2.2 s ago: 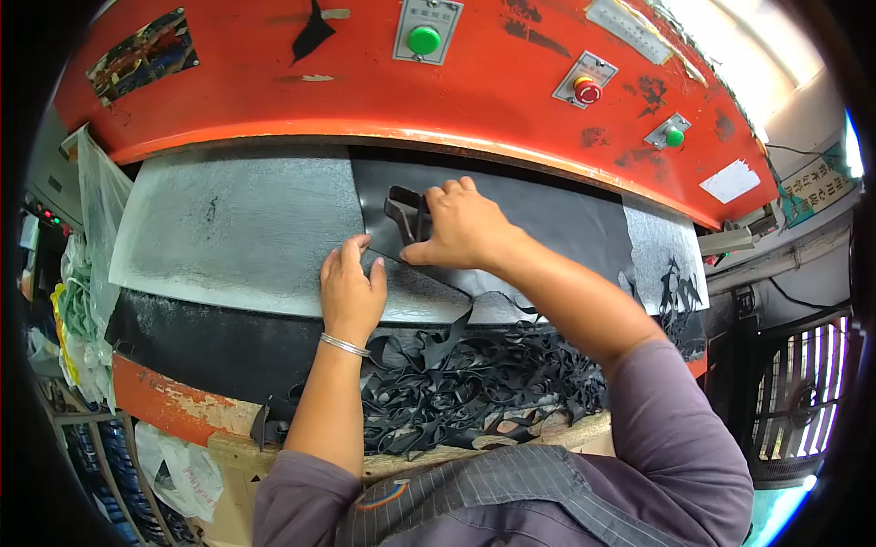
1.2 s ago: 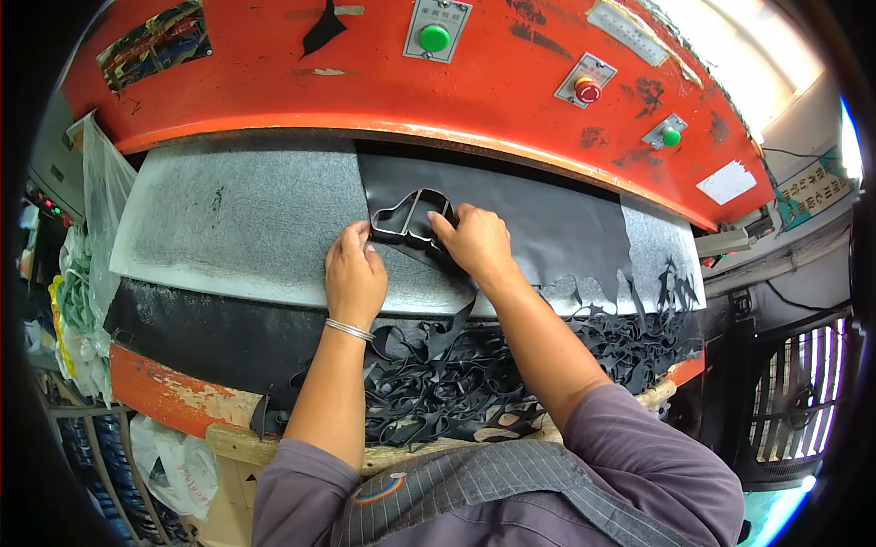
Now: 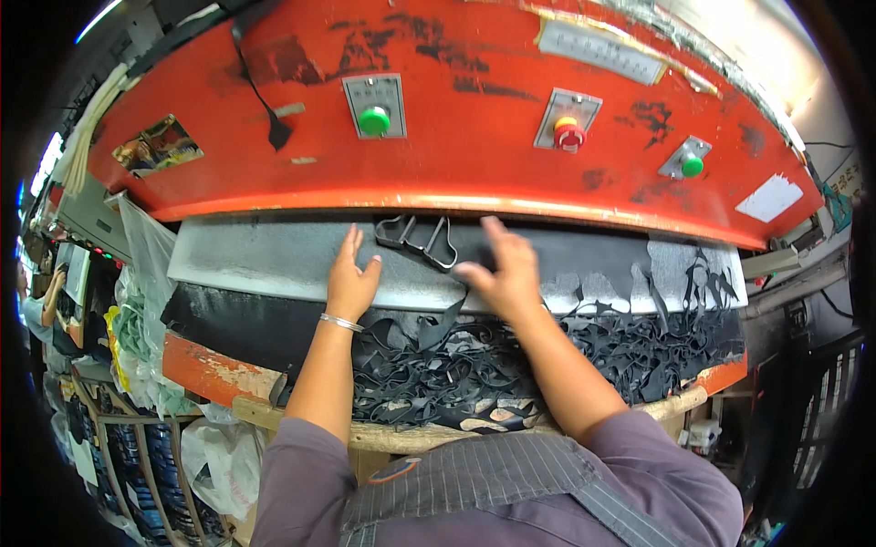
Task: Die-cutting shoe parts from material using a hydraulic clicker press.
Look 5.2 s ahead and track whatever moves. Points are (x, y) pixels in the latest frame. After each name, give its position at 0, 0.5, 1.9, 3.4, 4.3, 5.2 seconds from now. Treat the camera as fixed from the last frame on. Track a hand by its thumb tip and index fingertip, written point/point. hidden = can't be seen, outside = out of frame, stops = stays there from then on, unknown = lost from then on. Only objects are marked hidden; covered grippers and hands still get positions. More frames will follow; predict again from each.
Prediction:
large steel cutting die: (416, 239) hidden (493, 224) (477, 250) (477, 250) (527, 232)
sliding press table with grey cutting board: (445, 308) (445, 308) (445, 308) (445, 308) (474, 302) (470, 310)
left hand: (375, 257)/(356, 229) (401, 252)/(384, 276) (480, 322)/(474, 292) (454, 282)/(444, 271) (466, 449)/(468, 429) (494, 304)/(488, 276)
right hand: (462, 268)/(487, 222) (707, 229)/(743, 217) (481, 218)/(500, 193) (550, 233)/(593, 194) (487, 446)/(490, 428) (517, 238)/(537, 210)

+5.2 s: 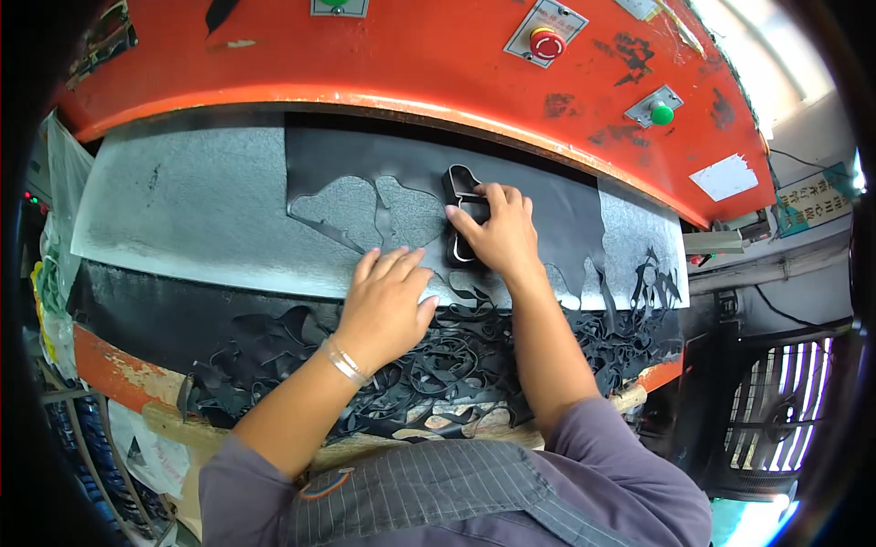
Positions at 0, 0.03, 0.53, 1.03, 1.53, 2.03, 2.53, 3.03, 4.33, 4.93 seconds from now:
large steel cutting die: (467, 212) (465, 213) (477, 223) (460, 237) (460, 237) (460, 237) (459, 208) (517, 213) (528, 248) (528, 248)
sliding press table with grey cutting board: (390, 298) (390, 298) (390, 298) (390, 298) (390, 298) (406, 283) (413, 302) (413, 302) (413, 302) (436, 301)
left hand: (427, 306)/(420, 271) (429, 304)/(423, 273) (436, 308)/(436, 290) (423, 294)/(417, 273) (362, 334)/(333, 350) (413, 463)/(420, 446) (455, 341)/(445, 313) (492, 315)/(480, 289) (440, 237)/(426, 227) (479, 460)/(463, 435)
right hand: (458, 222)/(484, 188) (452, 231)/(482, 189) (463, 278)/(490, 228) (490, 255)/(522, 208) (639, 270)/(681, 256) (441, 456)/(442, 441) (446, 243)/(488, 203) (507, 238)/(528, 196) (558, 262)/(593, 213) (501, 445)/(507, 417)

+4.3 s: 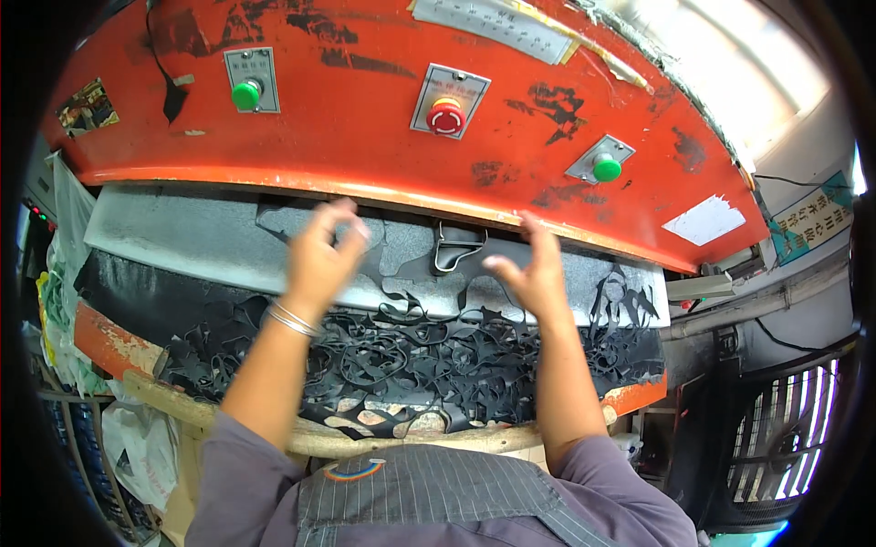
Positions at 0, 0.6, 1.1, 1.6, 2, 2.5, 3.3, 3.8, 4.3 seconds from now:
large steel cutting die: (458, 243) (458, 243) (458, 243) (447, 215) (491, 225) (502, 229) (489, 237) stops
sliding press table with grey cutting board: (383, 317) (388, 307) (395, 297) (398, 307) (398, 307) (398, 307) (398, 307) (407, 297) (406, 299)
left hand: (361, 230)/(353, 223) (400, 453)/(386, 425) (407, 457)/(401, 430) (432, 308)/(422, 280) (476, 311)/(468, 286) unknown
right hand: (487, 262)/(522, 214) (430, 445)/(436, 416) (428, 451)/(430, 432) (444, 221)/(466, 197) (483, 267)/(506, 219) (489, 274)/(514, 233) (583, 216)/(601, 218) (422, 446)/(426, 427) (460, 340)/(472, 308)

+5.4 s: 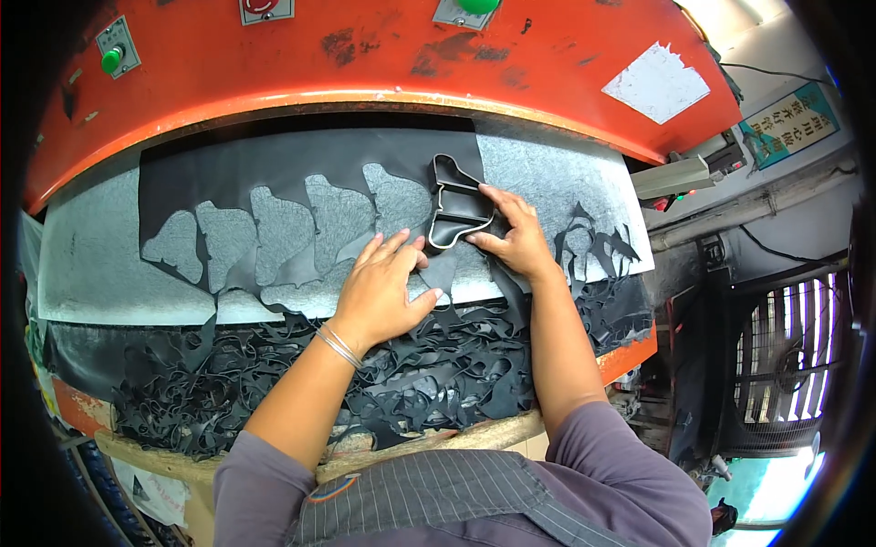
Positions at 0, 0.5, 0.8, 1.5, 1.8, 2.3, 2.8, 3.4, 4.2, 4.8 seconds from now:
large steel cutting die: (458, 205) (459, 203) (434, 196) (395, 176) (387, 170) (431, 205) (431, 205) (450, 195) (481, 181) (421, 429)
sliding press table with grey cutting board: (342, 315) (342, 315) (342, 315) (342, 315) (342, 315) (342, 315) (342, 315) (328, 282) (324, 298) (324, 298)
left hand: (434, 294)/(418, 266) (404, 231)/(419, 218) (391, 218)/(408, 198) (380, 202)/(397, 179) (377, 199)/(393, 176) (337, 210)/(339, 182) unknown
right hand: (470, 243)/(482, 187) (479, 239)/(493, 182) (481, 224)/(494, 179) (495, 205)/(518, 155) (486, 205)/(512, 152) (512, 235)/(531, 189) (521, 136)/(571, 121) (396, 473)/(391, 459) (487, 183)/(511, 158) (436, 479)/(412, 453)

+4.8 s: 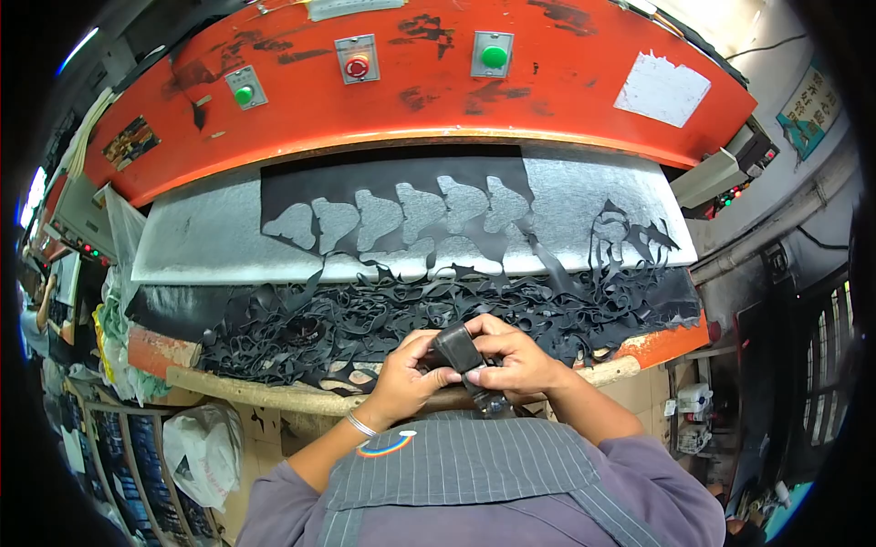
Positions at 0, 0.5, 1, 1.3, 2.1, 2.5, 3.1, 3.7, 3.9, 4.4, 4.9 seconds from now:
large steel cutting die: (472, 369) (455, 358) (434, 344) stops
small curved cutting die: (309, 330) (309, 330) (311, 325) (443, 249) (490, 222) (488, 225) (487, 225) (472, 238) (473, 237) stops
stack of black leather shoe pieces: (456, 347) (339, 398) (273, 432) (272, 426) (429, 252) (438, 283) (438, 283) (205, 211) (212, 230) (366, 405) (354, 379)
sliding press table with grey cutting board: (411, 280) (411, 280) (411, 280) (411, 280) (411, 280) (411, 280) (411, 280) (411, 280) (411, 280) (406, 286) (218, 379)
left hand: (460, 374)/(452, 336) (338, 407)/(328, 396) (238, 417)/(242, 397) (230, 390)/(260, 378) (443, 239)/(445, 224) (462, 249)/(461, 212) (460, 246)/(461, 211) (176, 181)/(177, 181) (182, 200)/(183, 198) (373, 395)/(361, 386) (365, 359)/(360, 359)
right hand: (472, 380)/(458, 355) (439, 381)/(441, 355) (318, 345)/(314, 330) (434, 260)/(444, 240) (489, 241)/(493, 201) (500, 254)/(499, 206) (499, 251)/(493, 218) (482, 154)/(508, 141) (498, 175)/(518, 177) (474, 401)/(480, 376) (471, 256)/(480, 227)

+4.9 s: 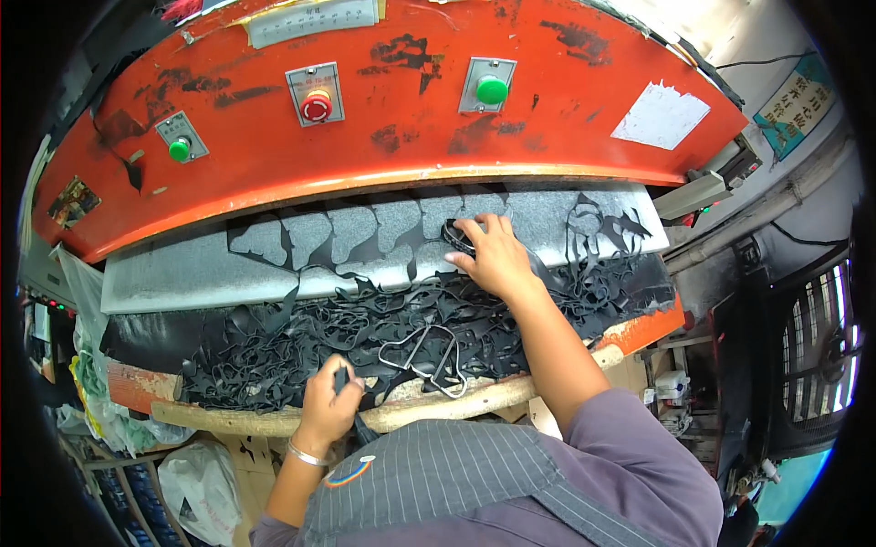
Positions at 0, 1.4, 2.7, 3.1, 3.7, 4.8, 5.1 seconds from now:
black leather sheet: (367, 230) (367, 230) (367, 230) (367, 230) (367, 230) (385, 209) (389, 210)
stack of black leather shoe pieces: (349, 399) (382, 379) (315, 339) outside outside hidden hidden
left hand: (359, 379)/(353, 379) (394, 400)/(368, 409) (273, 365)/(274, 349) outside outside (258, 307)/(250, 305) (236, 300)/(228, 299)

